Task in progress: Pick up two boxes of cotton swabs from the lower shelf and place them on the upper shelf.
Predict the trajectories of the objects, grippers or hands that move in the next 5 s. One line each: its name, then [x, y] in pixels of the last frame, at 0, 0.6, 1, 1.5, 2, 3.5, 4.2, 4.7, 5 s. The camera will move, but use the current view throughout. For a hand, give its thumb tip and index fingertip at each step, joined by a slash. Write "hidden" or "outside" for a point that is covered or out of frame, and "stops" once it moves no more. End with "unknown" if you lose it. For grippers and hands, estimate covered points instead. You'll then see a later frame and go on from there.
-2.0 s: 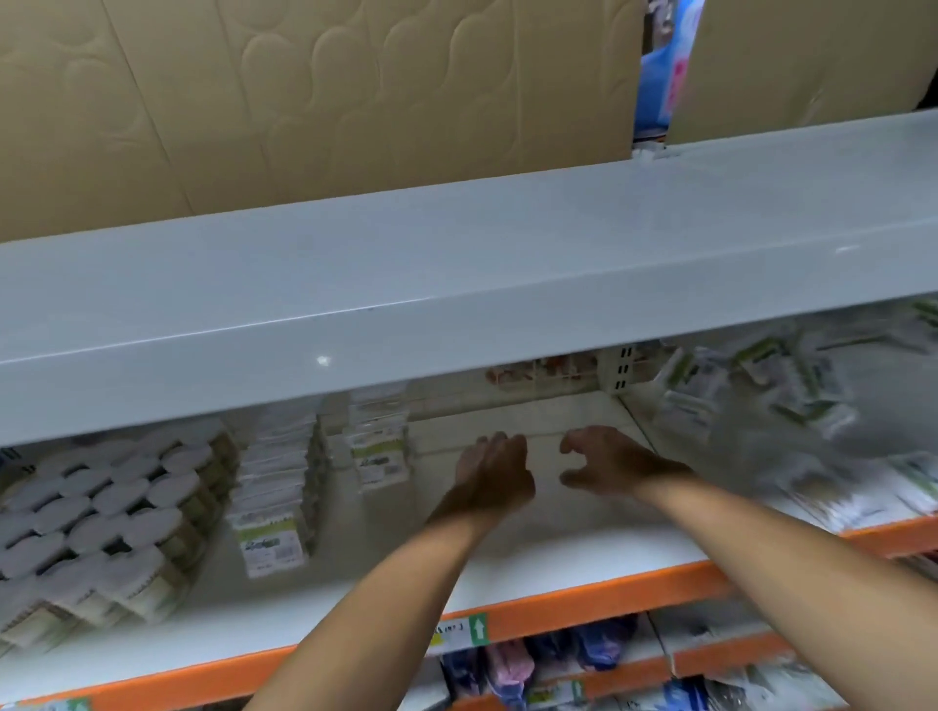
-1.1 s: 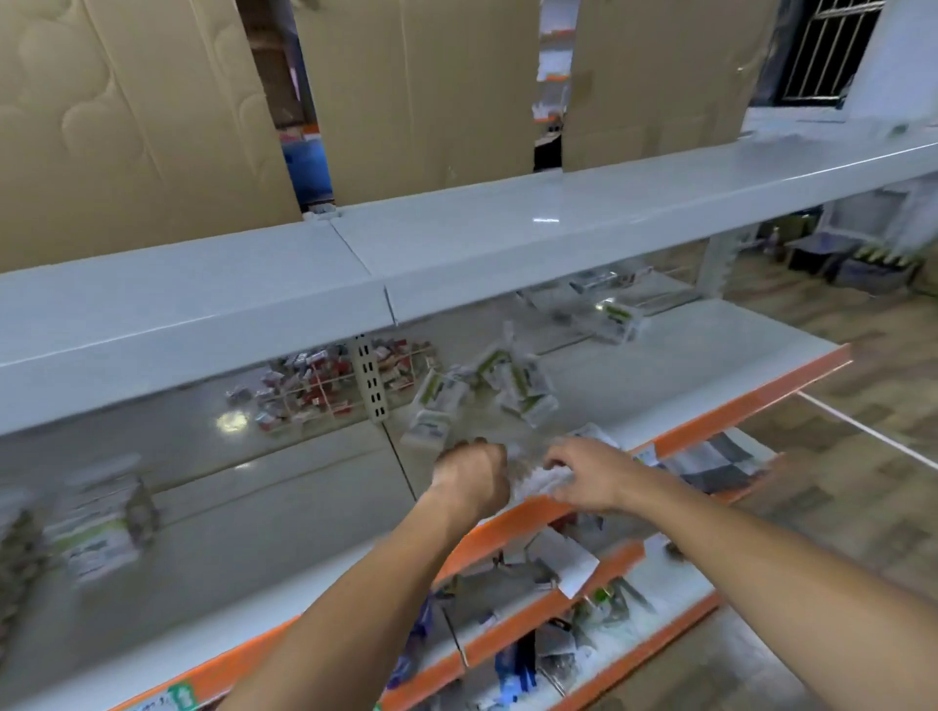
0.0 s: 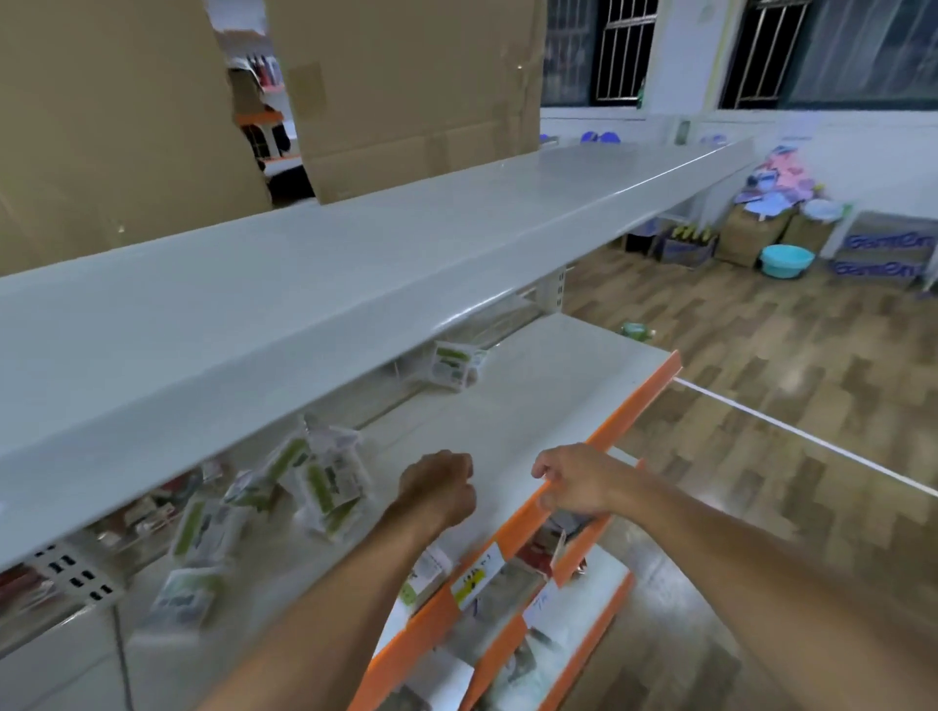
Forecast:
green-labelled cotton swab pack: [453, 365] [453, 365] [453, 365] [453, 365] [465, 386] [458, 456] [385, 645] outside outside
green-labelled cotton swab pack: hidden [479, 355] [479, 355] [479, 355] [488, 366] [483, 405] [405, 553] outside outside
left hand: [467, 478]/[470, 466] [506, 417]/[498, 409] [489, 402]/[466, 396] [461, 386]/[438, 375] [461, 376]/[444, 377] [471, 461]/[447, 462] [404, 653]/[375, 681] outside outside
right hand: [537, 497]/[533, 472] [557, 414]/[542, 400] [526, 385]/[516, 370] [486, 385]/[473, 355] [500, 365]/[500, 368] [497, 422]/[491, 410] [431, 574]/[405, 544] outside outside

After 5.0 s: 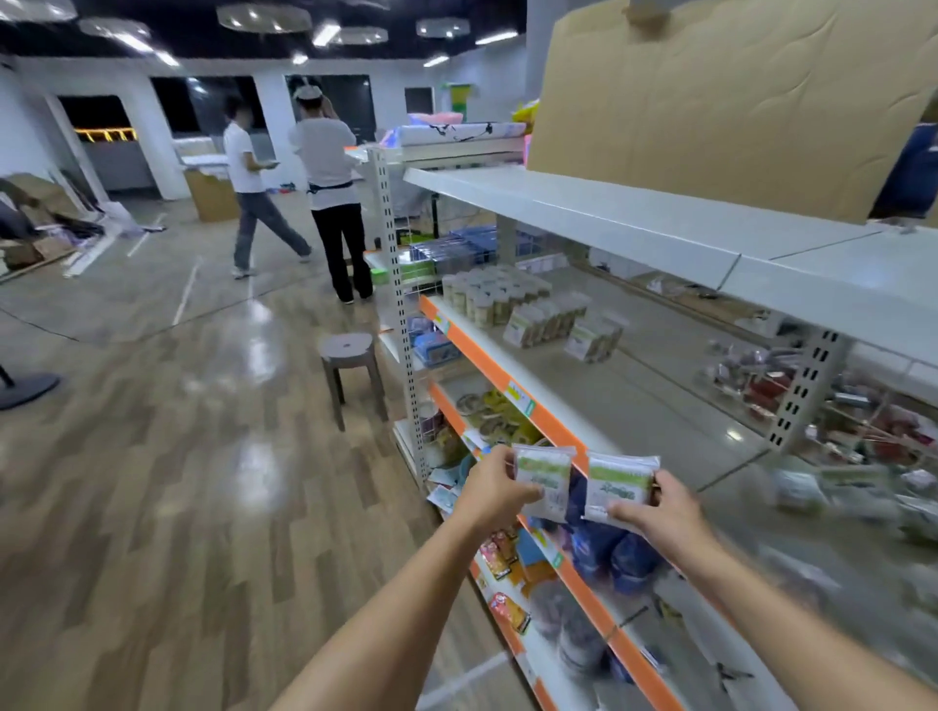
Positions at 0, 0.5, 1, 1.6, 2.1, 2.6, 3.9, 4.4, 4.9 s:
green-labelled cotton swab pack: [542, 481] [510, 403] [521, 342] [550, 327] [556, 324] [558, 318] hidden hidden hidden
green-labelled cotton swab pack: [620, 488] [574, 415] [573, 366] [604, 359] [591, 355] [578, 355] [562, 345] stops
left hand: [541, 489]/[526, 469] [514, 416]/[496, 406] [523, 358]/[511, 349] [548, 344]/[543, 343] [561, 339]/[563, 329] [560, 340]/[562, 335] [525, 360]/[540, 348] [566, 374]/[578, 378] [643, 426]/[660, 429]
right hand: [609, 512]/[624, 488] [560, 432]/[578, 421] [562, 377]/[577, 368] [590, 366]/[611, 362] [578, 364]/[596, 358] [565, 364]/[586, 358] [553, 355]/[577, 354] [594, 376]/[610, 379] [676, 453]/[697, 460]

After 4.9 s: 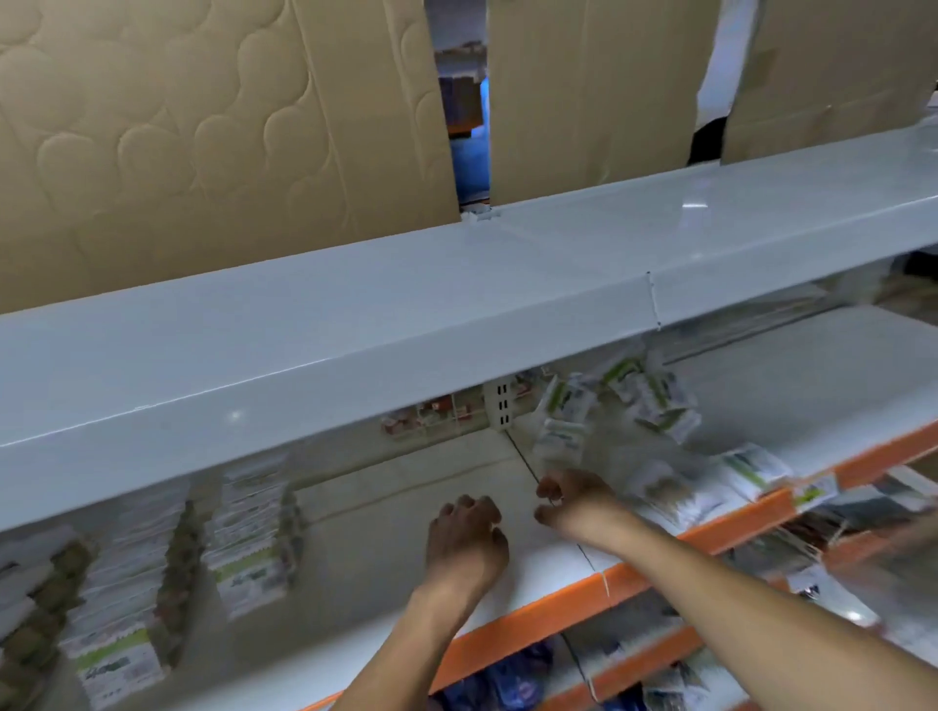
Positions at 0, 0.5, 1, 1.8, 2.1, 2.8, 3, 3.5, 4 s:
green-labelled cotton swab pack: [667, 495] [667, 495] [696, 487] [623, 456] [634, 458] [638, 489] [640, 494] [614, 490] [504, 519]
green-labelled cotton swab pack: [752, 469] [752, 469] [731, 481] [696, 471] [698, 471] [704, 471] [706, 471] [696, 475] [602, 489]
left hand: [494, 523]/[499, 507] [641, 496]/[647, 462] [682, 492]/[680, 452] [618, 457]/[623, 457] [653, 469]/[624, 456] [648, 457]/[622, 452] [650, 466]/[631, 458] [616, 477]/[611, 477] [500, 515]/[488, 510]
right hand: [535, 508]/[540, 491] [670, 459]/[660, 449] [738, 456]/[712, 452] [710, 452]/[710, 445] [709, 454]/[711, 445] [711, 450]/[715, 444] [713, 454]/[714, 444] [697, 459]/[698, 449] [607, 485]/[607, 470]

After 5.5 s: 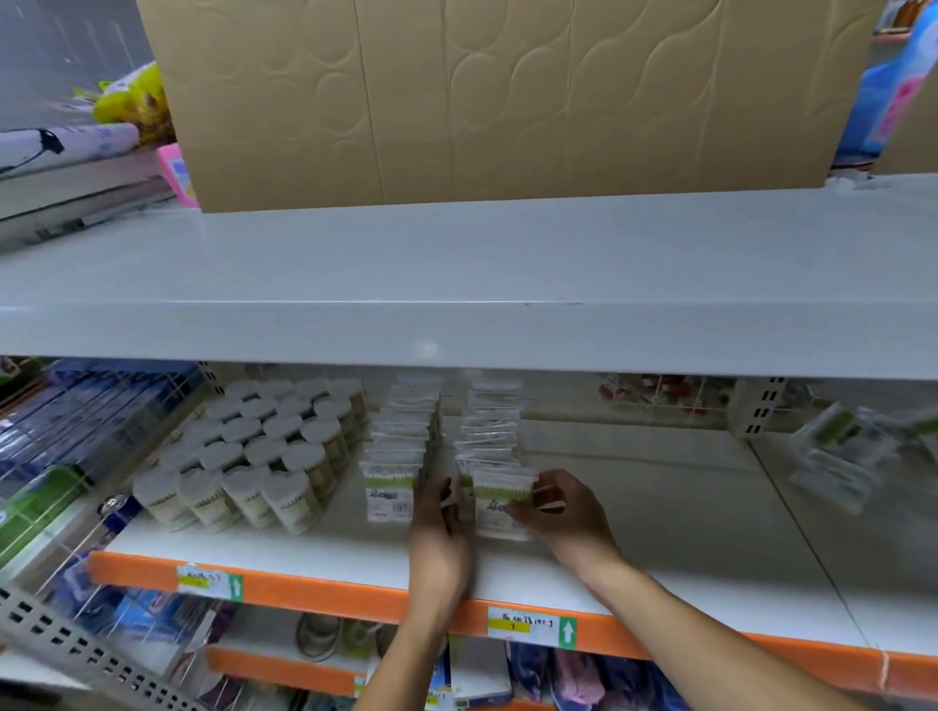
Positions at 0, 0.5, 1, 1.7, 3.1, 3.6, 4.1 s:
green-labelled cotton swab pack: [503, 503] [481, 505] stops
left hand: [455, 500]/[465, 479] [442, 552]/[444, 512] [470, 581]/[494, 571] [639, 521]/[647, 510] outside outside outside
right hand: [506, 508]/[526, 492] [487, 506]/[504, 490] [488, 504]/[517, 486] [724, 555]/[724, 525] outside outside outside

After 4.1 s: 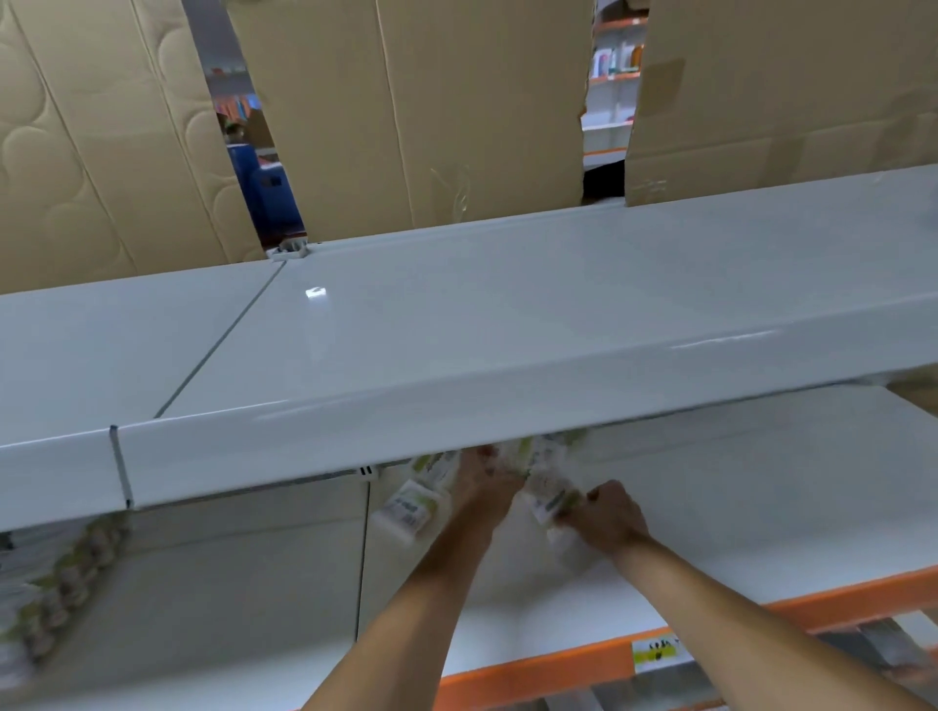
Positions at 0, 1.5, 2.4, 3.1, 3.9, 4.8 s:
green-labelled cotton swab pack: [525, 456] [257, 545] [199, 493] [181, 493] hidden hidden
green-labelled cotton swab pack: [560, 513] [358, 522] [242, 515] [201, 499] [186, 502] [186, 502]
left hand: [522, 478]/[494, 450] [224, 563]/[225, 540] [163, 497]/[152, 473] [153, 543]/[141, 506] [159, 575]/[188, 553] [389, 540]/[405, 517]
right hand: [554, 512]/[588, 509] [347, 527]/[343, 489] [228, 511]/[247, 478] [186, 497]/[196, 472] [211, 507]/[235, 479] [480, 545]/[488, 517]

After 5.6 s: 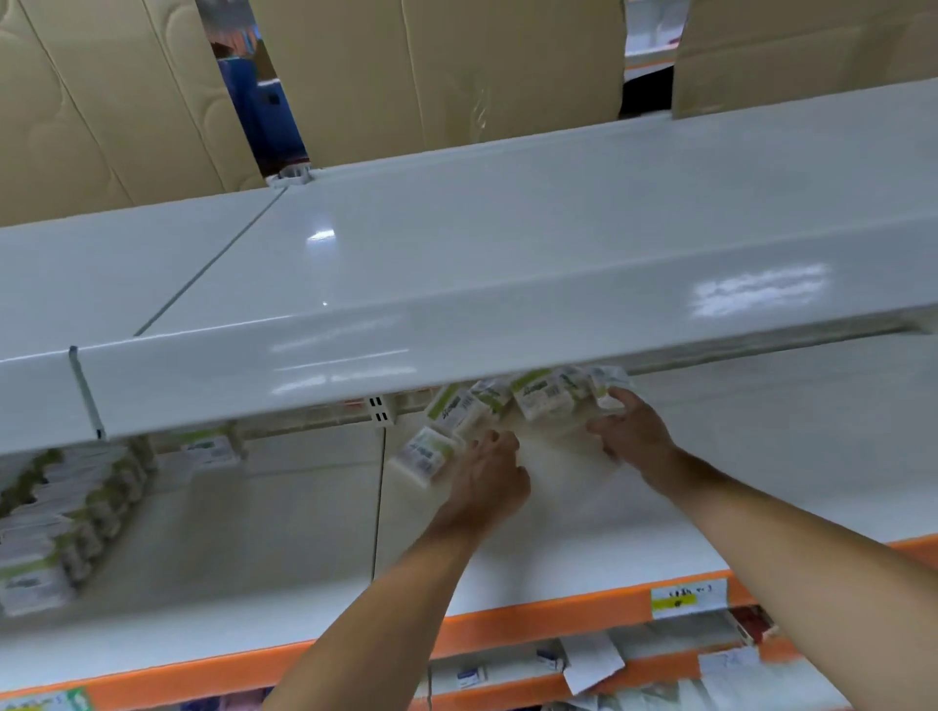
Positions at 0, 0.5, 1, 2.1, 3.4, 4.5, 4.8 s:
green-labelled cotton swab pack: [542, 396] [532, 388] [549, 396] [380, 483] [205, 459] hidden hidden
green-labelled cotton swab pack: [610, 386] [595, 397] [620, 420] [440, 471] [211, 466] [168, 468] [168, 468]
left hand: [517, 466]/[515, 444] [539, 397]/[516, 401] [558, 411]/[538, 402] [381, 500]/[359, 496] [190, 470]/[181, 461] [178, 541]/[203, 519] [235, 523]/[257, 505]
right hand: [585, 425]/[600, 393] [605, 398]/[616, 405] [624, 421]/[658, 397] [450, 467]/[451, 441] [220, 468]/[237, 439] [206, 462]/[235, 445] [276, 488]/[293, 463]

